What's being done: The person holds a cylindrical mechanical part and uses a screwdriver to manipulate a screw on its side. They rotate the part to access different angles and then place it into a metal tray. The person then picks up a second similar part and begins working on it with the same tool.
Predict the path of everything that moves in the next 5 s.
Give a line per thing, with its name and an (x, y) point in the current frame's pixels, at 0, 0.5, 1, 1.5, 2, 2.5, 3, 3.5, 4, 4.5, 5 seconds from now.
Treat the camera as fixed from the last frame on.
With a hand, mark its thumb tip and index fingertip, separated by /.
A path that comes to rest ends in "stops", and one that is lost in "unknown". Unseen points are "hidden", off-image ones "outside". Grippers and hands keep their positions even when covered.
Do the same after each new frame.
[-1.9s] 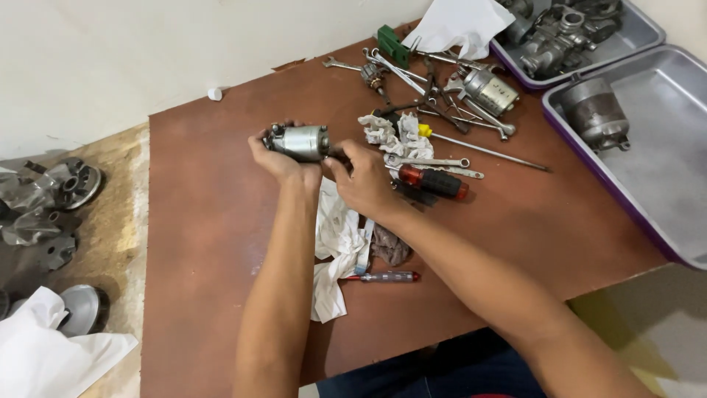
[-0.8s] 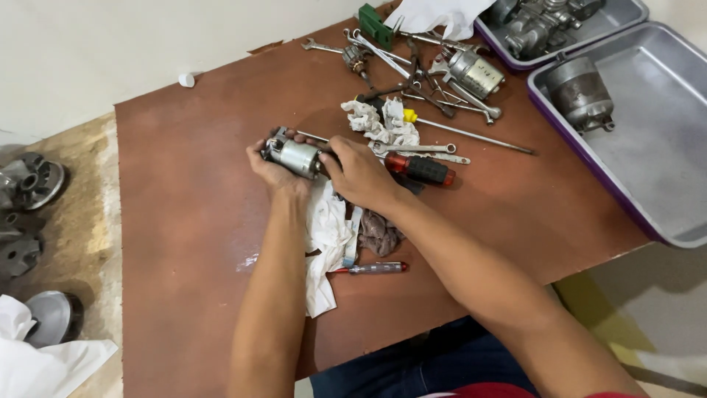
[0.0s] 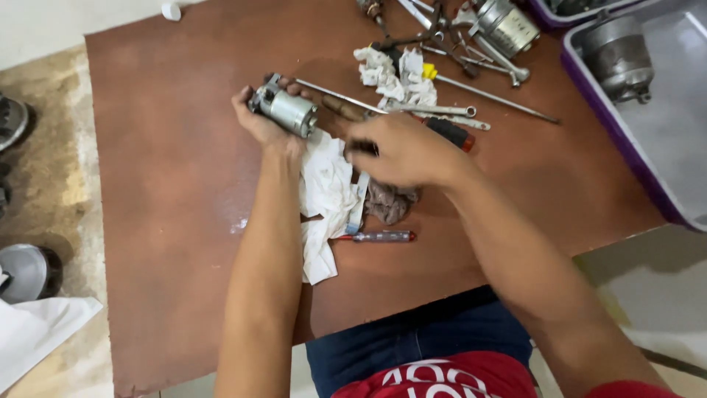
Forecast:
silver cylindrical starter motor: (286, 109) (295, 100) (300, 99) (299, 101) (303, 104) stops
small metal wrench: (362, 147) (386, 207) (394, 109) (395, 121) (374, 83) (366, 57) (339, 82) (348, 75) (342, 85) (360, 73) (375, 63)
small red tester screwdriver with clear handle: (376, 235) (366, 219) (368, 107) (353, 112) (356, 121) stops
left hand: (244, 88)/(265, 77) (250, 76)/(276, 64) (252, 76)/(281, 63) (250, 78)/(279, 64) (253, 78)/(283, 63) (252, 78)/(282, 62) (254, 74)/(286, 61) (254, 69)/(286, 60) (257, 71)/(288, 62) (261, 69)/(293, 63) (259, 71)/(286, 64)
right hand: (356, 164)/(359, 155) (396, 225)/(397, 210) (396, 121)/(405, 107) (391, 129)/(384, 125) (379, 92)/(362, 87) (350, 75)/(343, 68) (330, 90)/(338, 93) (342, 63)/(350, 76) (333, 83)/(337, 86) (324, 111)/(326, 115) (374, 44)/(375, 52)

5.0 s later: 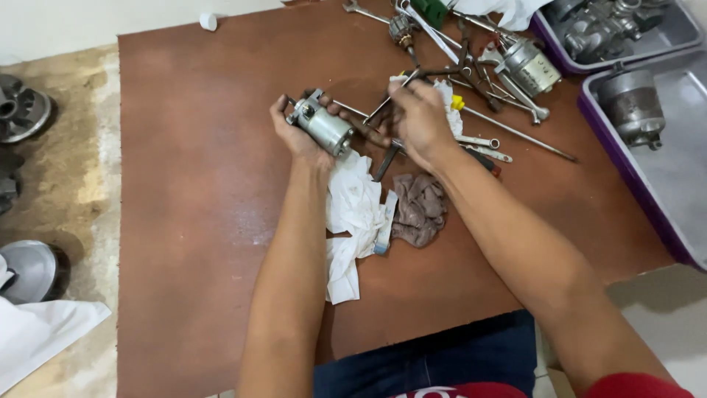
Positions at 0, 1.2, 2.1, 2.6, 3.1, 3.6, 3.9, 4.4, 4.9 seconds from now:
silver cylindrical starter motor: (323, 127) (322, 122) (320, 124) (320, 122) (320, 123) (314, 121) (315, 121) (308, 123) (312, 118)
small metal wrench: (392, 96) (375, 111) (371, 114) (360, 129) (369, 106) (372, 121) (353, 140) (363, 122) (365, 121)
left hand: (282, 94)/(308, 90) (281, 89)/(307, 85) (279, 91)/(306, 88) (279, 89)/(307, 84) (279, 89)/(305, 85) (271, 94)/(297, 87) (269, 95)/(297, 88) (262, 105)/(289, 95) (261, 101)/(295, 95)
right hand: (393, 80)/(393, 87) (367, 109)/(366, 112) (379, 95)/(382, 108) (349, 123)/(353, 124) (368, 96)/(364, 111) (371, 114)/(366, 122) (344, 141)/(343, 137) (364, 114)/(363, 123) (357, 125)/(353, 126)

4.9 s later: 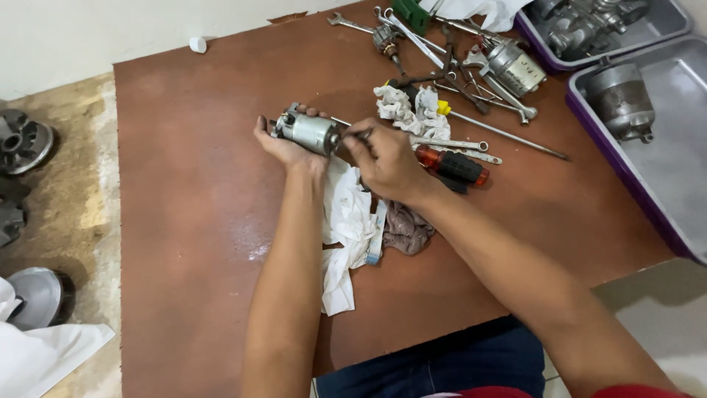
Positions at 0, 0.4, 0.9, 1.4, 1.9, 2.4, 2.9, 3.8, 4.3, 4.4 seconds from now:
silver cylindrical starter motor: (308, 132) (309, 131) (308, 133) (308, 134) (307, 133) (297, 137) (293, 137) (298, 138) stops
small metal wrench: (357, 134) (349, 165) (359, 136) (349, 154) (358, 136) (350, 135) (352, 142) (340, 149) stops
left hand: (258, 118)/(290, 111) (257, 120)/(291, 116) (257, 119)/(289, 112) (256, 119)/(285, 112) (255, 118)/(283, 111) (242, 125)/(276, 114) (240, 124)/(274, 116) (243, 121)/(282, 114) stops
right hand: (349, 138)/(345, 139) (342, 162)/(340, 159) (359, 124)/(361, 137) (340, 156)/(340, 151) (348, 138)/(348, 144) (345, 128)/(352, 139) (347, 151)/(345, 140) (334, 142)/(340, 144) (340, 142)/(341, 141) (341, 150)/(341, 143)

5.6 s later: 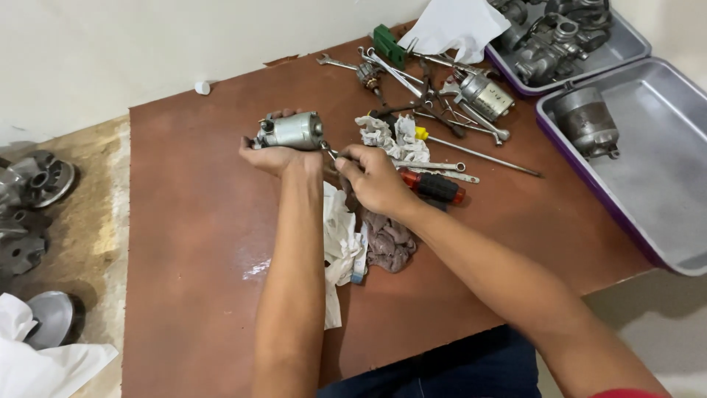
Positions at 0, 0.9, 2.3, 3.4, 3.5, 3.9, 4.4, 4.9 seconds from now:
silver cylindrical starter motor: (291, 132) (295, 132) (302, 124) (315, 123) (318, 124) (304, 125) stops
small metal wrench: (335, 156) (338, 153) (346, 167) (363, 132) (364, 131) (342, 165) (348, 163) (360, 144)
left hand: (239, 135)/(270, 119) (247, 137)/(278, 117) (250, 125)/(276, 110) (269, 112)/(300, 101) (269, 110)/(301, 100) (251, 120)/(283, 104) (263, 126)/(284, 107) (262, 121)/(287, 106)
right hand: (340, 162)/(334, 168) (339, 155)/(330, 155) (344, 159)/(338, 161) (353, 137)/(356, 137) (350, 139)/(361, 138) (343, 160)/(341, 169) (351, 160)/(344, 164) (359, 145)/(353, 150)

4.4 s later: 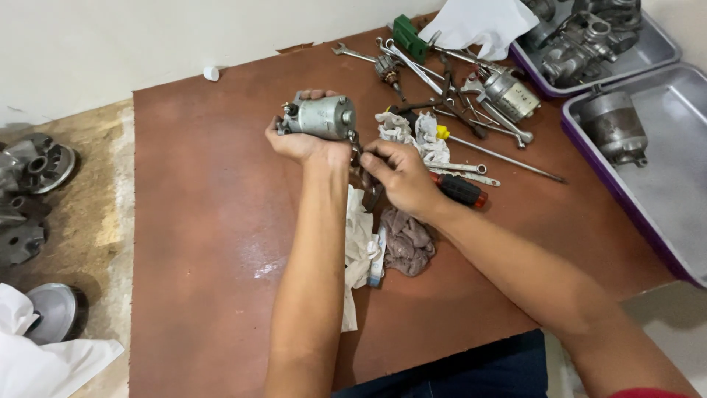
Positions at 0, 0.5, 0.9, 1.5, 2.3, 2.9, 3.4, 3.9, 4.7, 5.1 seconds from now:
silver cylindrical starter motor: (320, 117) (320, 117) (329, 120) (334, 121) (332, 119) (336, 122) (338, 123) (341, 125) (356, 122) (370, 135)
small metal wrench: (360, 157) (373, 139) (382, 129) (383, 131) (372, 156) (397, 104) (399, 111) (390, 118) (399, 145) (400, 167)
left hand: (272, 116)/(296, 98) (272, 112)/(298, 97) (282, 104)/(312, 96) (292, 96)/(324, 93) (285, 99)/(316, 92) (300, 95)/(326, 88) (307, 97)/(332, 86) (305, 99)/(332, 94) (287, 77)/(334, 79) (307, 82)/(376, 71)
right hand: (364, 155)/(356, 158) (372, 139)/(366, 145) (375, 129)/(374, 134) (370, 136)/(380, 136) (369, 149)/(371, 159) (399, 108)/(398, 106) (392, 115)/(388, 112) (384, 123)/(384, 142) (361, 152)/(374, 116) (362, 170)/(378, 140)

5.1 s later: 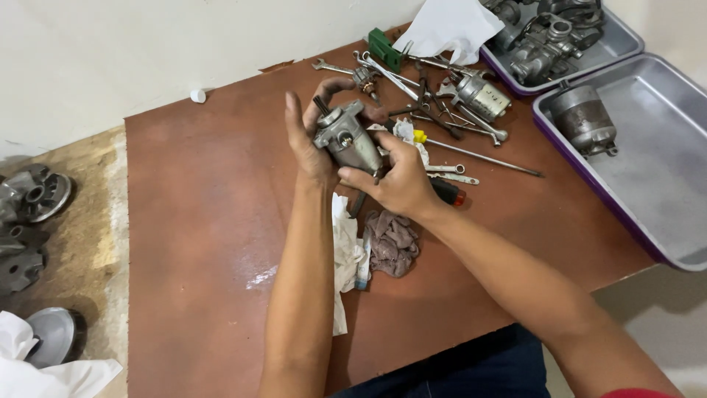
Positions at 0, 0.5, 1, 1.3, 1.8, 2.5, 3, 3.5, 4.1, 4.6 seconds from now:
silver cylindrical starter motor: (349, 140) (353, 146) (360, 136) (374, 128) (430, 118) (651, 68) (647, 72) (628, 82) (632, 83) (629, 76)
small metal wrench: (381, 169) (385, 173) (388, 177) (390, 180) (449, 166) hidden hidden hidden hidden hidden
left hand: (284, 94)/(350, 80) (335, 135)/(338, 115) (342, 87)/(343, 100) (344, 81)/(366, 88) (353, 72)/(385, 81) (294, 127)/(316, 133) (264, 139)/(282, 143) (266, 140)/(285, 144) (271, 140)/(288, 145) (279, 141)/(293, 146)
right hand: (345, 174)/(359, 145) (348, 170)/(360, 165) (365, 130)/(363, 155) (389, 115)/(375, 150) (427, 122)/(431, 125) (645, 69)/(657, 63) (640, 98)/(676, 64) (634, 112)/(636, 67) (625, 110)/(653, 68) (600, 99)/(613, 87)

